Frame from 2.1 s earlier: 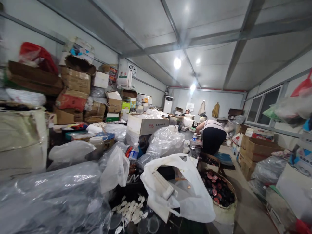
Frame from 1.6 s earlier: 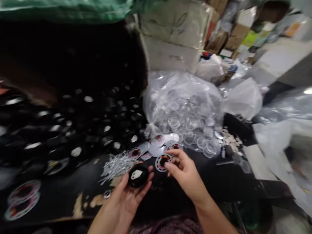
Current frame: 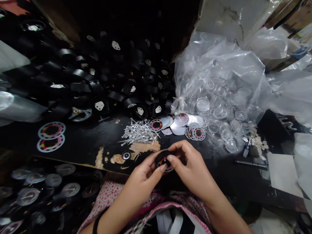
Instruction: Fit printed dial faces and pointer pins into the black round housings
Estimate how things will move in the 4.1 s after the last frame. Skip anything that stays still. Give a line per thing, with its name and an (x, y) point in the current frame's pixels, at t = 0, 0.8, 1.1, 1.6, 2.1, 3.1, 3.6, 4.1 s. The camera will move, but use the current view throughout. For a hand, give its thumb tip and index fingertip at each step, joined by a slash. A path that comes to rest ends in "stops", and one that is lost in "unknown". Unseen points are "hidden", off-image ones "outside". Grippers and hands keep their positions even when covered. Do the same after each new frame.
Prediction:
black round housing: (165, 161) (137, 146) (148, 147) (152, 152) (168, 155) (174, 154) (171, 156) hidden
printed dial face: (165, 162) (137, 146) (148, 147) (152, 153) (168, 154) (174, 155) (173, 160) hidden
white pointer pin: hidden hidden hidden (200, 162) (180, 157) (173, 156) (172, 163) hidden
left hand: (169, 161)/(168, 152) (139, 145)/(140, 140) (150, 145)/(152, 140) (155, 150)/(154, 145) (167, 154)/(169, 151) (176, 155)/(174, 145) (172, 163)/(168, 151) unknown
right hand: (169, 156)/(168, 152) (164, 139)/(163, 141) (170, 149)/(168, 149) (207, 159)/(202, 159) (187, 160)/(186, 163) (181, 156)/(179, 162) (177, 160)/(179, 168) (275, 164)/(264, 159)

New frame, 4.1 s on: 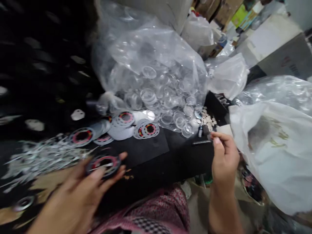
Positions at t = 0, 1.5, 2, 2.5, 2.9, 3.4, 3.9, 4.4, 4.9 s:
black round housing: hidden (128, 161) (121, 160) (113, 160) (117, 165) (111, 163) (107, 167) (116, 159) (115, 169)
printed dial face: hidden (128, 159) (121, 159) (113, 158) (119, 166) (112, 165) (106, 167) (116, 157) hidden
white pointer pin: hidden (126, 160) (119, 159) (111, 159) (117, 167) (111, 163) (103, 166) (116, 156) hidden
thin metal rod tool: (203, 142) (150, 155) (182, 145) (200, 140) (203, 141) stops
clear plastic cover: hidden hidden hidden hidden hidden hidden (156, 111) (129, 128) (115, 167)
right hand: (213, 139)/(207, 137) (153, 144)/(142, 152) (164, 148)/(159, 139) (208, 134)/(204, 131) (120, 167)/(119, 169) (123, 149)/(121, 152) (157, 115)/(154, 109) (139, 137)/(129, 129) (117, 142)/(121, 157)

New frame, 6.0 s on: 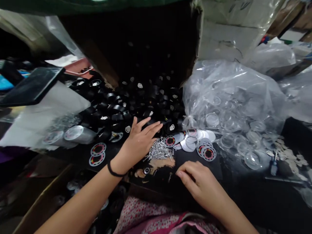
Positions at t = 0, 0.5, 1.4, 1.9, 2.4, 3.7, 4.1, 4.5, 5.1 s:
black round housing: (154, 129) (173, 174) (180, 166) (178, 163) (185, 164) (161, 158) (176, 159) (178, 163) (173, 164)
printed dial face: hidden (212, 152) (209, 150) (194, 158) (188, 164) (160, 158) (176, 159) (180, 164) (178, 163)
left hand: (158, 136)/(165, 124) (180, 179)/(174, 162) (174, 157)/(182, 157) (170, 156)/(178, 152) (183, 164)/(183, 154) (160, 157)/(163, 150) (177, 160)/(176, 152) (181, 165)/(180, 160) (178, 162)/(179, 162)
right hand: (179, 171)/(179, 180) (188, 167)/(187, 159) (214, 146)/(212, 145) (194, 158)/(193, 154) (191, 158)/(193, 160) (174, 160)/(177, 162) (181, 163)/(181, 168) (186, 166)/(188, 175) (274, 174)/(269, 177)

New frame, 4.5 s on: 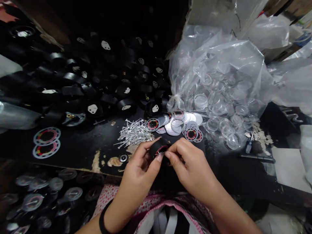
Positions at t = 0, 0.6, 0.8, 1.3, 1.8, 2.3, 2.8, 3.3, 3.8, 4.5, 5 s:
thin metal rod tool: (256, 157) (262, 157) (252, 155) hidden hidden hidden (244, 153) stops
black round housing: (160, 148) (157, 150) (172, 152) (176, 151) (176, 148) (176, 153) (172, 149) (167, 150) (162, 152) (161, 144) (169, 148)
printed dial face: (161, 151) (157, 149) (172, 152) (176, 151) (176, 147) (176, 152) (172, 148) (168, 151) (162, 152) (161, 144) (169, 150)
white pointer pin: (161, 153) (158, 150) (172, 152) (173, 151) (174, 151) (176, 151) (172, 148) (167, 150) (162, 152) (161, 144) (168, 148)
clear plastic cover: (177, 125) (177, 125) (177, 125) (177, 125) (177, 125) (177, 125) (177, 125) (177, 125) (178, 124) (162, 141) (169, 148)
left hand: (162, 151)/(162, 145) (160, 148)/(162, 147) (171, 148)/(175, 151) (176, 151)/(178, 151) (178, 151)/(180, 146) (174, 150)/(177, 148) (166, 145)/(171, 141) (167, 150)/(168, 145) (165, 149)/(164, 144) (161, 142)/(160, 136) (169, 150)/(169, 138)
right hand: (168, 152)/(170, 161) (257, 155)/(251, 158) (268, 151)/(268, 148) (183, 153)/(180, 168) (181, 153)/(179, 164) (205, 146)/(197, 151) (247, 149)/(241, 145) (172, 149)/(172, 154) (178, 126)/(180, 116) (168, 155)/(164, 138) (172, 145)/(168, 137)

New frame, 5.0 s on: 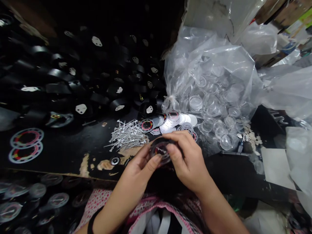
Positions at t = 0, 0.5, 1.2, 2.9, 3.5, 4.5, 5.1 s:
clear plastic cover: (162, 150) (163, 153) (173, 140) hidden hidden hidden hidden
black round housing: (148, 110) (148, 110) (148, 110) (147, 109) (149, 152) (141, 152) (158, 155)
printed dial face: hidden hidden hidden hidden (186, 134) (164, 142) (160, 158)
right hand: (165, 148)/(161, 139) (162, 163)/(162, 141) (175, 150)/(171, 138) (141, 119)/(142, 104) (187, 135)/(189, 131) (166, 147)/(167, 144) (162, 150)/(163, 151)

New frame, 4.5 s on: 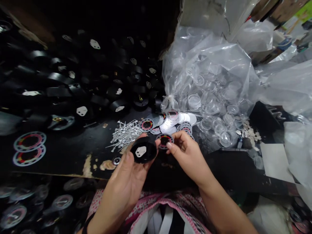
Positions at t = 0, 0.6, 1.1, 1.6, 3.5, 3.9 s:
thin metal rod tool: (235, 150) (235, 150) (235, 150) (235, 150) (233, 149) (186, 153)
black round housing: (143, 151) (159, 154) (156, 159) (125, 157) (155, 153) (170, 154)
printed dial face: (165, 141) (161, 156) (158, 161) (127, 157) (153, 152) (169, 153)
white pointer pin: hidden hidden hidden hidden (153, 152) (169, 153)
left hand: (132, 144)/(144, 136) (153, 155)/(158, 144) (159, 160)/(160, 148) (127, 154)/(129, 149) (153, 150)/(159, 148) (164, 150)/(170, 150)
right hand: (167, 145)/(168, 143) (163, 149)/(164, 150) (161, 154)/(162, 151) (149, 138)/(152, 137) (235, 144)/(231, 143) (204, 147)/(202, 153)

